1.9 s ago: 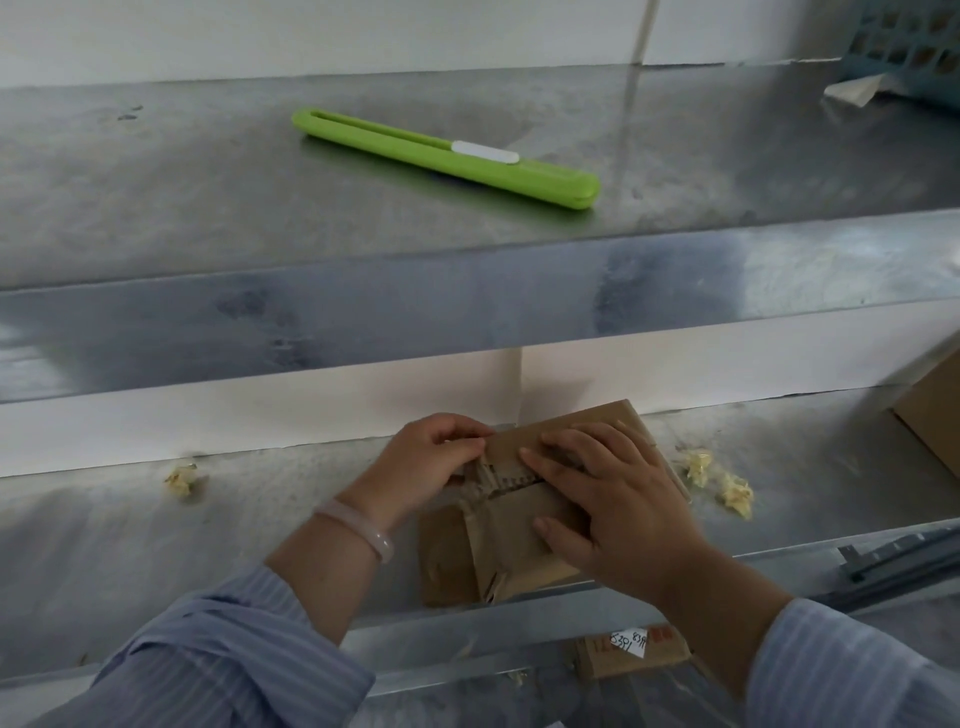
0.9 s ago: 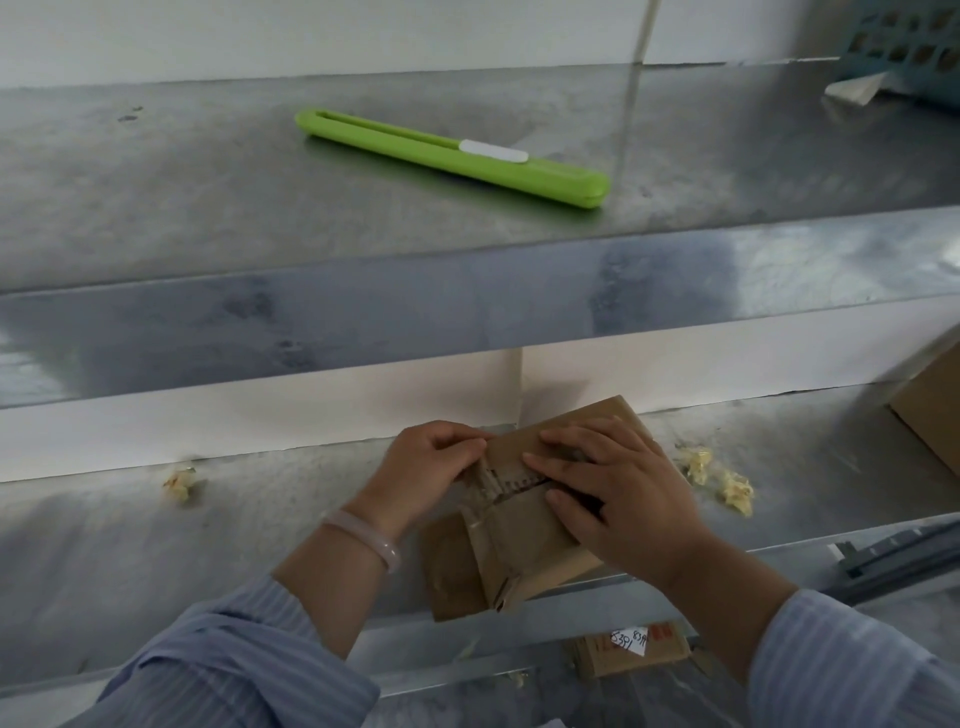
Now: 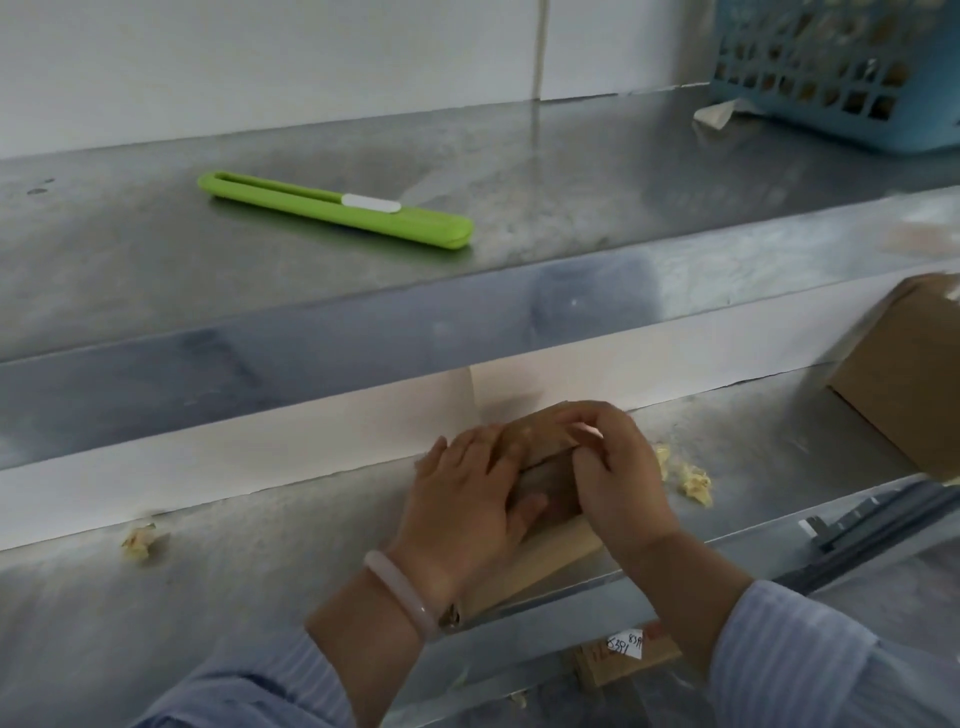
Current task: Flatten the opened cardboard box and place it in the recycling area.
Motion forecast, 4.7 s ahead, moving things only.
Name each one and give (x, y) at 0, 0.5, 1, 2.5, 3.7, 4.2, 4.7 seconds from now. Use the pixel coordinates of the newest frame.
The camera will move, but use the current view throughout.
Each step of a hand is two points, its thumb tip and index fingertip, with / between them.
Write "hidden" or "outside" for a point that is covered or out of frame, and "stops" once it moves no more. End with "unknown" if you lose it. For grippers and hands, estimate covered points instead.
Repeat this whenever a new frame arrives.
small brown cardboard box with clear tape: (525, 510) (516, 497) (514, 495) (522, 504) (552, 513) (547, 508) (540, 508)
left hand: (542, 482)/(534, 427) (536, 479)/(520, 447) (534, 474)/(518, 438) (539, 489)/(535, 447) (545, 504)/(535, 451) (537, 496)/(527, 444) (536, 490)/(525, 443)
right hand: (585, 451)/(554, 421) (609, 499)/(607, 498) (596, 508)/(606, 503) (625, 452)/(602, 467) (606, 453)/(587, 433) (613, 445)/(600, 433) (595, 436)/(586, 456)

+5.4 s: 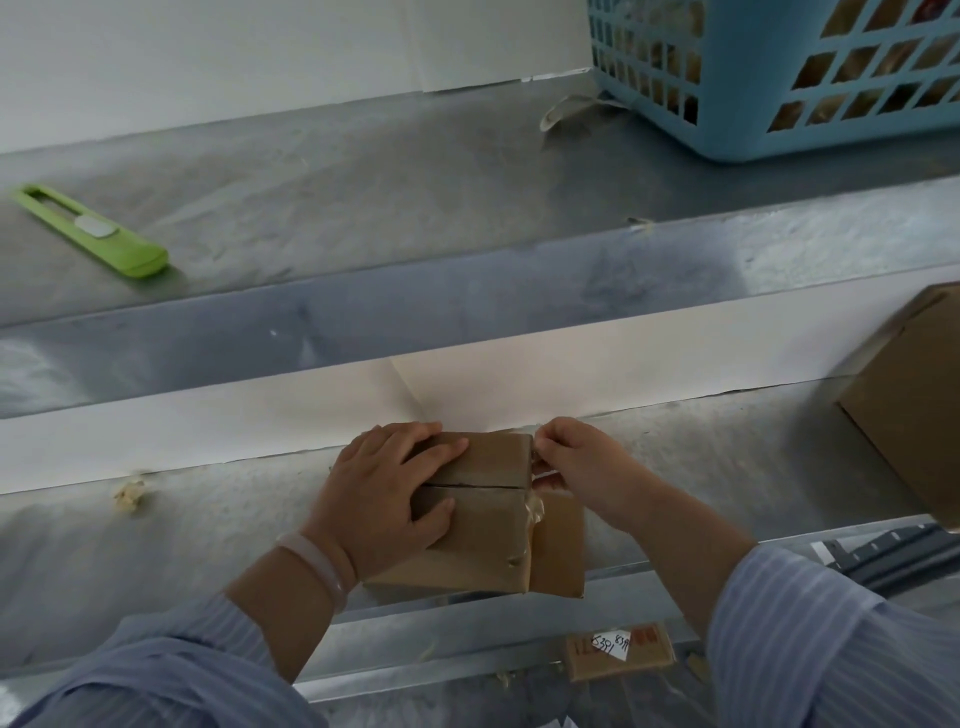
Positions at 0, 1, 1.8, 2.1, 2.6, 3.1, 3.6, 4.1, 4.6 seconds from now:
right hand: (538, 442)/(530, 457) (536, 447)/(533, 460) (527, 452)/(528, 443) (539, 435)/(532, 438) (542, 410)/(533, 415) (533, 418)/(541, 428) (542, 452)/(546, 443) (520, 479)/(533, 473) (520, 402)/(522, 410)

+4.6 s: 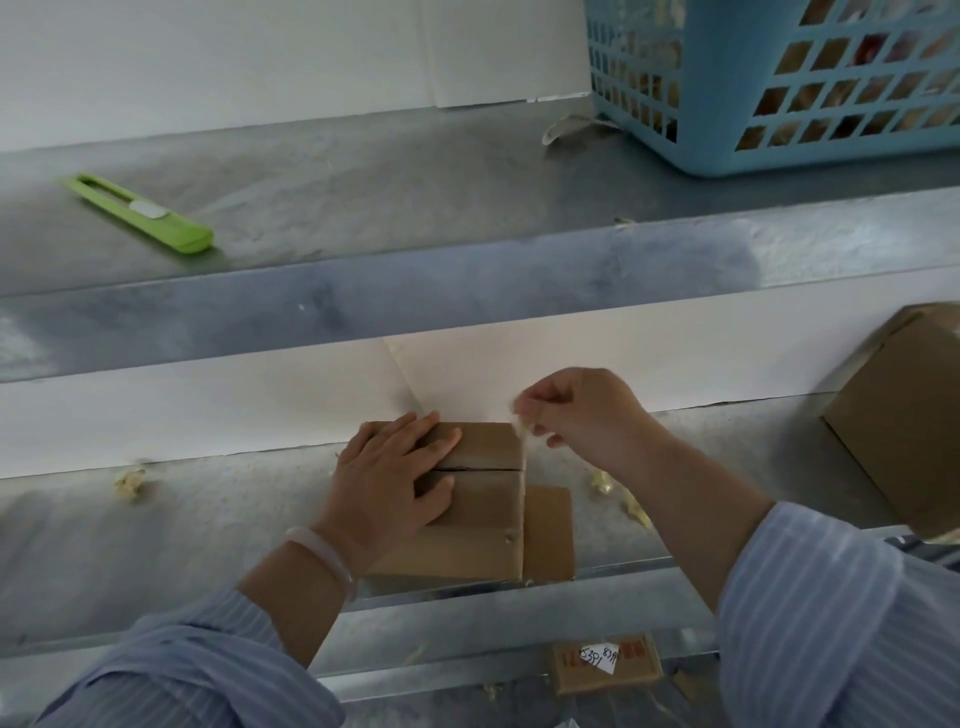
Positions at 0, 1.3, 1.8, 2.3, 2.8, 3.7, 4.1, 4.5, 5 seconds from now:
small brown cardboard box with clear tape: (453, 503) (424, 499) (419, 499) (409, 494) (403, 494) (413, 492) stops
left hand: (446, 476)/(452, 434) (338, 470)/(349, 471) (344, 494)/(333, 508) (317, 467)/(319, 478) (345, 429)/(347, 446) (361, 476)/(364, 435) (365, 476)/(362, 438) (361, 476)/(364, 426) (361, 464)/(363, 428)
right hand: (515, 400)/(517, 407) (401, 505)/(405, 466) (378, 490)/(390, 466) (384, 486)/(396, 462) (358, 483)/(380, 456) (377, 442)/(380, 448) (397, 437)/(394, 457) (408, 439)/(405, 465) (395, 431)/(385, 448)

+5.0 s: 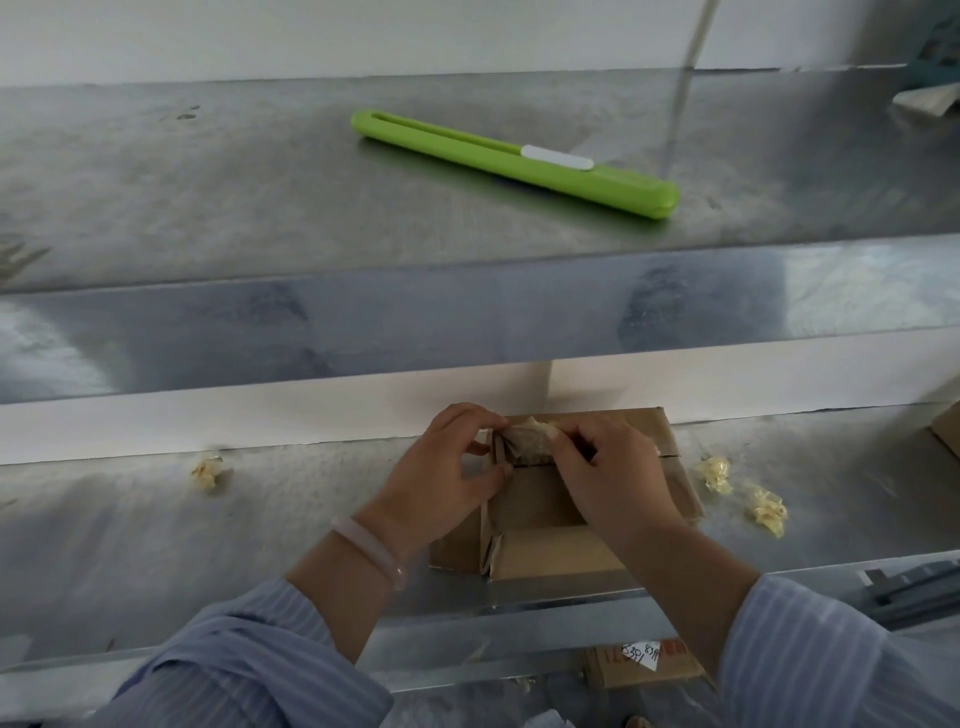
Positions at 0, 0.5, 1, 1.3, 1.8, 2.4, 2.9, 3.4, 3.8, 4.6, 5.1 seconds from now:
small brown cardboard box with clear tape: (576, 495) (578, 493) (580, 493) (578, 493) (574, 491) (574, 496) (579, 508) (583, 520) (581, 521) (581, 516) (579, 513)
left hand: (510, 465)/(510, 426) (523, 462)/(493, 425) (504, 451)/(500, 456) (488, 450)/(490, 460) (497, 416)/(504, 408) (496, 405)/(499, 418) (485, 444)/(498, 440) (501, 465)/(506, 457) (501, 448)/(500, 453) (488, 455)/(494, 462) (514, 400)/(524, 400)
right hand: (555, 431)/(543, 449) (522, 414)/(521, 438) (530, 420)/(529, 421) (543, 406)/(537, 409) (533, 398)/(533, 385) (526, 419)/(535, 397) (540, 443)/(539, 423) (541, 458)/(538, 420) (540, 448)/(540, 409) (539, 444)/(535, 416) (541, 436)/(545, 412)

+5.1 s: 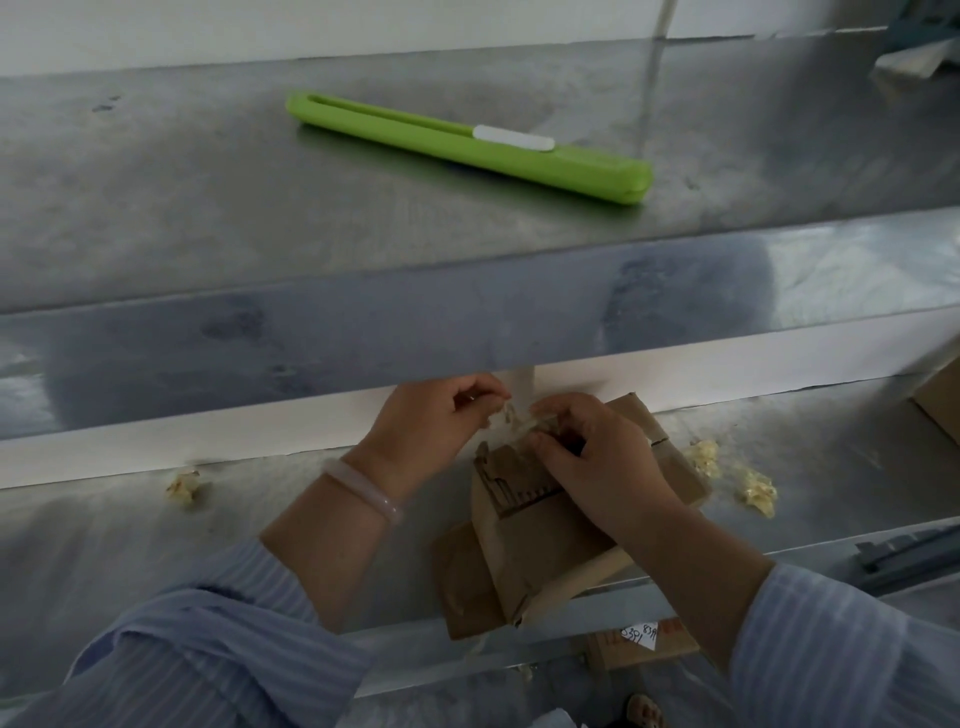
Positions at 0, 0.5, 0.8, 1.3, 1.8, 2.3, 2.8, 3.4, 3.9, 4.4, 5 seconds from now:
left hand: (497, 397)/(506, 397) (529, 433)/(528, 428) (545, 447)/(537, 454) (540, 474)/(544, 450) (585, 493)/(560, 443) (593, 512)/(560, 431) (600, 513)/(562, 428) (602, 509)/(565, 465) (594, 498)/(571, 439) (589, 496)/(564, 447) (592, 500)/(570, 441)
right hand: (526, 433)/(528, 408) (568, 424)/(552, 429) (532, 481)/(541, 443) (606, 415)/(606, 414) (578, 453)/(580, 430) (609, 466)/(613, 469) (624, 465)/(611, 447) (630, 433)/(645, 434) (690, 429)/(688, 433) (644, 423)/(649, 415) (684, 442)/(663, 424)

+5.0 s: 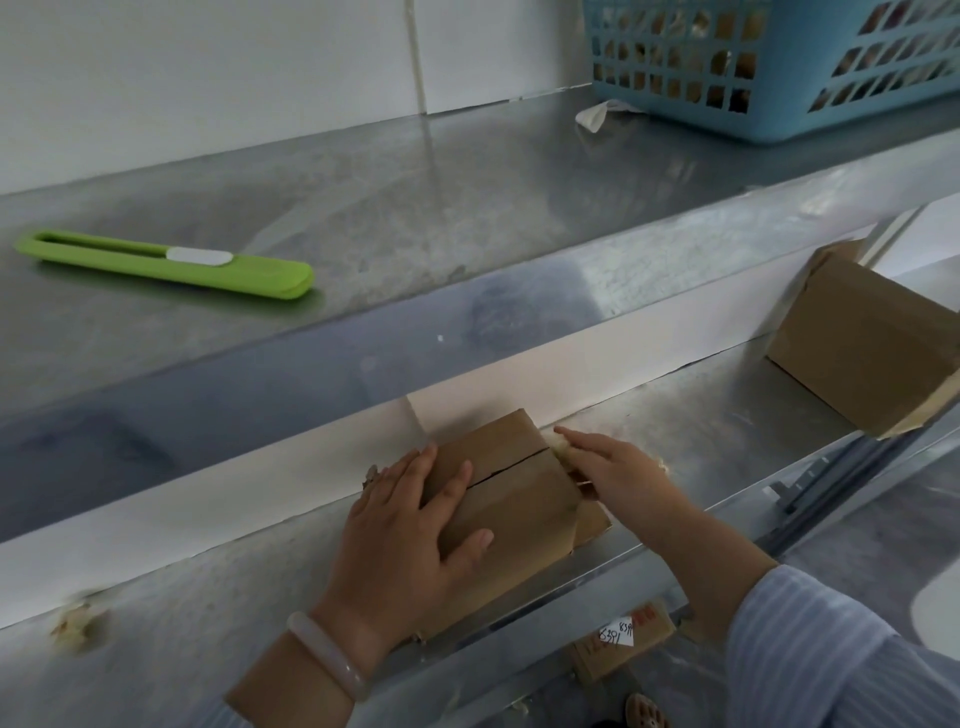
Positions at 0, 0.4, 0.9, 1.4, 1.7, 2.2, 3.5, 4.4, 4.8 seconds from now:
right hand: (566, 445)/(549, 432) (562, 445)/(552, 458) (562, 440)/(556, 451) (564, 444)/(558, 454) (564, 453)/(551, 460) (556, 454)/(559, 464) (552, 458)/(560, 471) (557, 463)/(543, 470) (551, 472)/(557, 476)

